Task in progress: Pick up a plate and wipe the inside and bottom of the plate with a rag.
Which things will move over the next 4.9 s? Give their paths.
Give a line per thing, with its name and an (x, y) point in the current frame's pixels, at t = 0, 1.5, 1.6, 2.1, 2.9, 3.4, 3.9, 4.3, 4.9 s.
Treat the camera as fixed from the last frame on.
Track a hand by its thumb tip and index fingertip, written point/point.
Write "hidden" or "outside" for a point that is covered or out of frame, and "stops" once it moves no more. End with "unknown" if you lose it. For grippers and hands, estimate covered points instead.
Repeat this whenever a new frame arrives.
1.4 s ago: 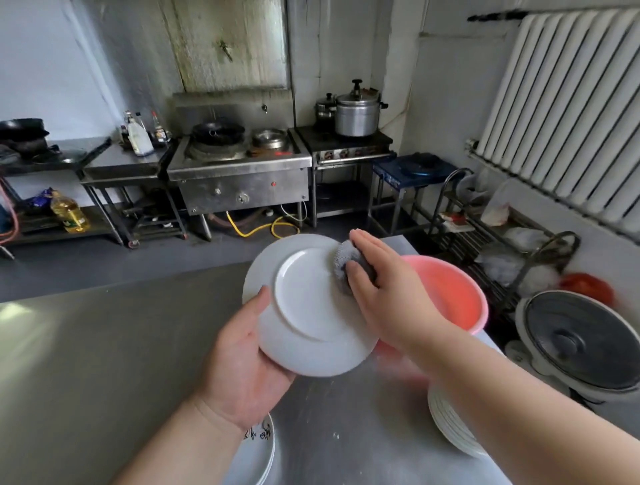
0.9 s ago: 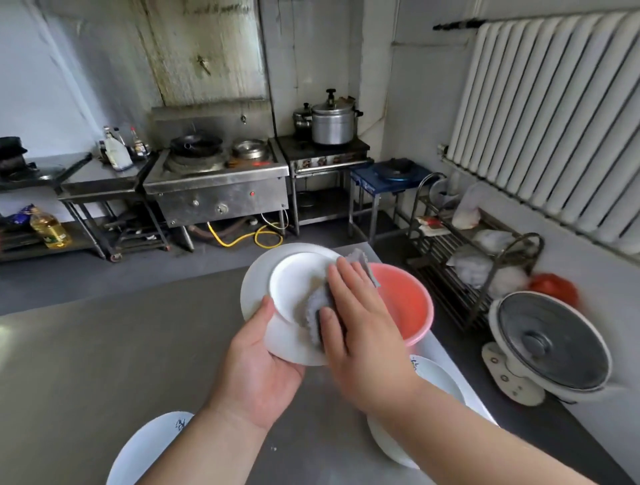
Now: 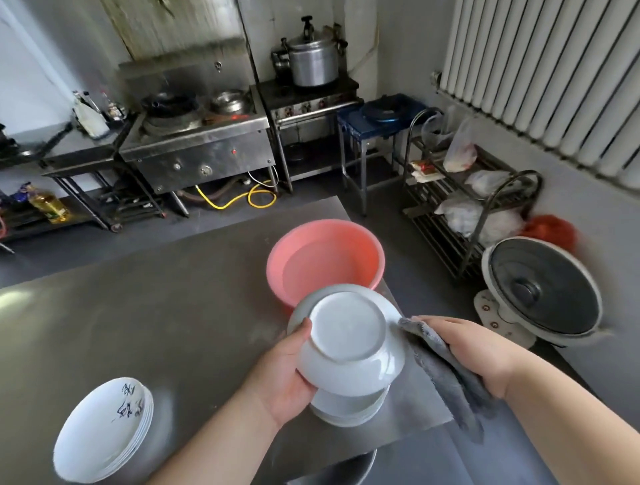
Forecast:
gray rag: (448, 374) (406, 338) (393, 330) (223, 358) (148, 411) (224, 418) (279, 424) (245, 384) (218, 385)
white plate with calligraphy: (347, 339) (344, 363) stops
white plate with calligraphy: (100, 429) (100, 429) (100, 429) (100, 429) (99, 423) (166, 399) (228, 411) (224, 408) (230, 406)
left hand: (314, 318)/(330, 309) (308, 363)/(299, 328) (288, 357)/(278, 325) (90, 428)/(85, 417) (70, 442)/(53, 457) (135, 427)/(129, 411) (214, 451)/(186, 410) (215, 446)/(195, 403) (221, 449)/(200, 404)
right hand: (406, 324)/(396, 333) (391, 321)/(391, 315) (376, 312)/(376, 305) (199, 350)/(211, 339) (150, 392)/(153, 399) (219, 390)/(222, 400) (264, 414)/(276, 416) (237, 390)/(248, 374) (208, 429)/(218, 382)

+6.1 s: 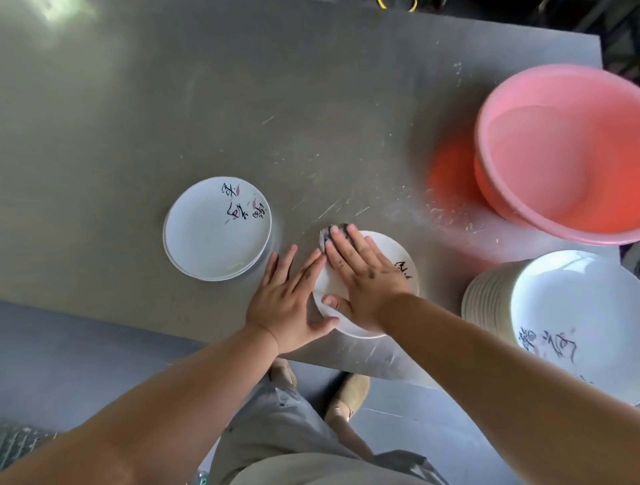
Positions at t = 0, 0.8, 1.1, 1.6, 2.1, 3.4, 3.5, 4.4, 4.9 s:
gray rag: (338, 240) (390, 274) (390, 270) (380, 290) (369, 303) (393, 287) (384, 311) (411, 351) (403, 315)
white plate with calligraphy: (366, 284) (365, 283) (363, 284) (366, 283) (365, 282) (356, 303) (358, 303) (357, 300) (365, 262)
left hand: (334, 317)/(318, 255) (334, 315)/(318, 255) (331, 315)/(318, 256) (335, 314)/(320, 254) (347, 321)/(312, 268) (332, 343)/(330, 300) (330, 350)/(328, 306) (309, 290)/(302, 282) (278, 222)/(305, 262)
right hand: (324, 292)/(333, 239) (353, 314)/(386, 274) (358, 311)/(386, 273) (349, 334)/(373, 289) (343, 346)/(365, 294) (372, 326)/(386, 278) (359, 357)/(375, 300) (414, 301)/(408, 333) (425, 272)/(409, 293)

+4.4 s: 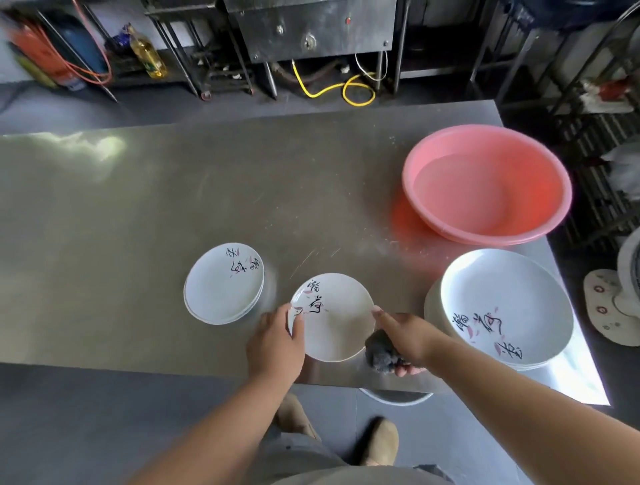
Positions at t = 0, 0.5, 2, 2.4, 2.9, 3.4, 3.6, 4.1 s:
gray rag: (382, 352) (367, 321) (155, 104) (138, 69) (148, 62) (192, 63) (189, 60) (212, 116)
white plate with calligraphy: (332, 317) (330, 284) (197, 158) (157, 142) (159, 153) (150, 124) (146, 112) (149, 102)
left hand: (296, 316)/(292, 313) (263, 264)/(292, 296) (168, 148)/(177, 110) (131, 132)/(156, 93) (118, 139)/(162, 109) (94, 117)/(130, 79) (87, 105)/(121, 68) (112, 112)/(121, 70)
right hand: (373, 309)/(380, 340) (373, 283)/(371, 304) (137, 169)/(178, 96) (91, 103)/(166, 50) (117, 113)/(174, 55) (160, 97)/(218, 43) (160, 104)/(212, 42) (177, 135)/(234, 87)

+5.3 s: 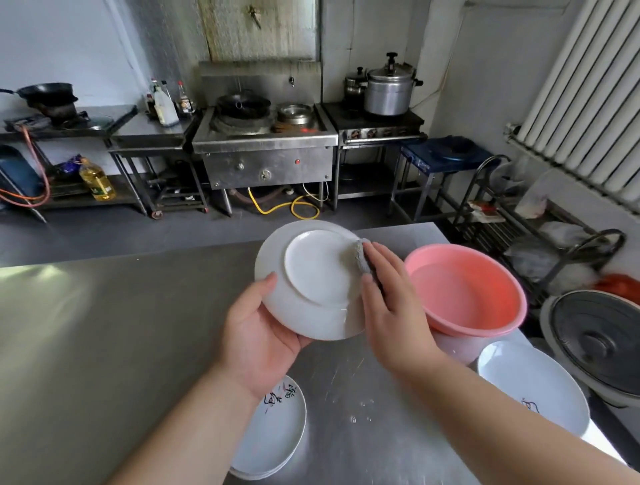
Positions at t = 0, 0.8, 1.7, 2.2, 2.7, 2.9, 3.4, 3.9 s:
gray rag: (364, 260) (386, 322) outside outside (579, 363) (575, 367) (565, 338) (375, 357)
white plate with calligraphy: (315, 279) (363, 285) (573, 369) (572, 356) (540, 384) (537, 386) stops
left hand: (282, 276)/(306, 262) (330, 284)/(371, 297) (528, 341)/(529, 330) (507, 308)/(514, 317) (501, 375)/(472, 346) (497, 382)/(473, 349) (479, 364)/(445, 337) (276, 402)/(262, 387)
right hand: (366, 274)/(366, 244) (335, 384)/(332, 317) (626, 341)/(617, 374) (610, 332)/(598, 348) (585, 380)/(581, 372) (581, 383)/(572, 372) (556, 345)/(562, 341) (369, 364)/(378, 358)

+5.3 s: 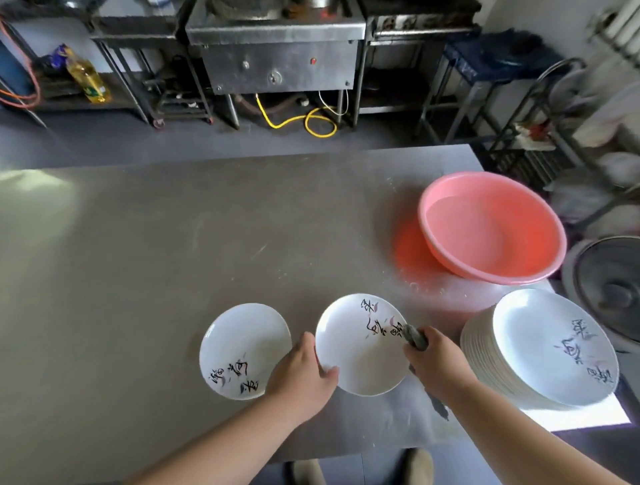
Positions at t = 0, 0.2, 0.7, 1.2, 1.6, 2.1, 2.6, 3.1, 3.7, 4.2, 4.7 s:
gray rag: (420, 350) (428, 359) (392, 332) (396, 338) (407, 348) (411, 359) (410, 342) (428, 384) (414, 344) (419, 355) (423, 363)
white plate with calligraphy: (363, 344) (378, 360) (377, 363) (377, 362) (381, 365) (381, 365) (382, 369) (383, 367) (379, 362) (382, 367) (388, 361)
left hand: (335, 362)/(315, 353) (350, 379)/(332, 369) (355, 395)/(334, 345) (356, 393)/(335, 346) (356, 398)/(339, 348) (355, 395)/(339, 347) (354, 397)/(338, 347) (354, 397)/(338, 347) (355, 395)/(337, 345) (370, 410)/(342, 375) (377, 399)/(348, 349)
right hand: (410, 347)/(412, 350) (420, 351)/(423, 359) (393, 349)/(392, 317) (359, 374)/(370, 329) (381, 390)/(388, 342) (391, 405)/(387, 354) (382, 376)/(388, 330) (392, 422)/(402, 378) (393, 374)/(399, 336) (401, 390)/(400, 345) (394, 390)/(402, 348)

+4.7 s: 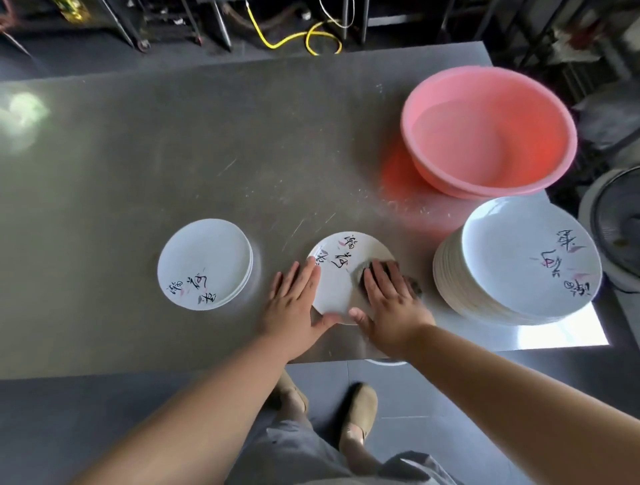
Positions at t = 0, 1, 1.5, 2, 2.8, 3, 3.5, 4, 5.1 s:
gray rag: (387, 280) (365, 287) (375, 276) (372, 289) (392, 321) (385, 321) (412, 259) (388, 163) (548, 13)
white plate with calligraphy: (351, 278) (337, 275) (336, 271) (334, 272) (334, 308) (331, 303) (330, 246) (353, 238) (494, 220)
left hand: (336, 314)/(313, 267) (344, 315)/(315, 274) (350, 326)/(323, 287) (330, 318)/(318, 293) (293, 292)/(290, 314) (273, 267)/(293, 301) (282, 246)/(288, 215) (302, 236)/(302, 183) (446, 206)/(452, 109)
right hand: (351, 304)/(368, 267) (345, 327)/(353, 286) (356, 302)/(362, 265) (359, 322)/(356, 282) (373, 285)/(374, 306) (373, 278)/(376, 292) (433, 223)/(413, 220) (345, 263)/(340, 158) (471, 172)/(400, 23)

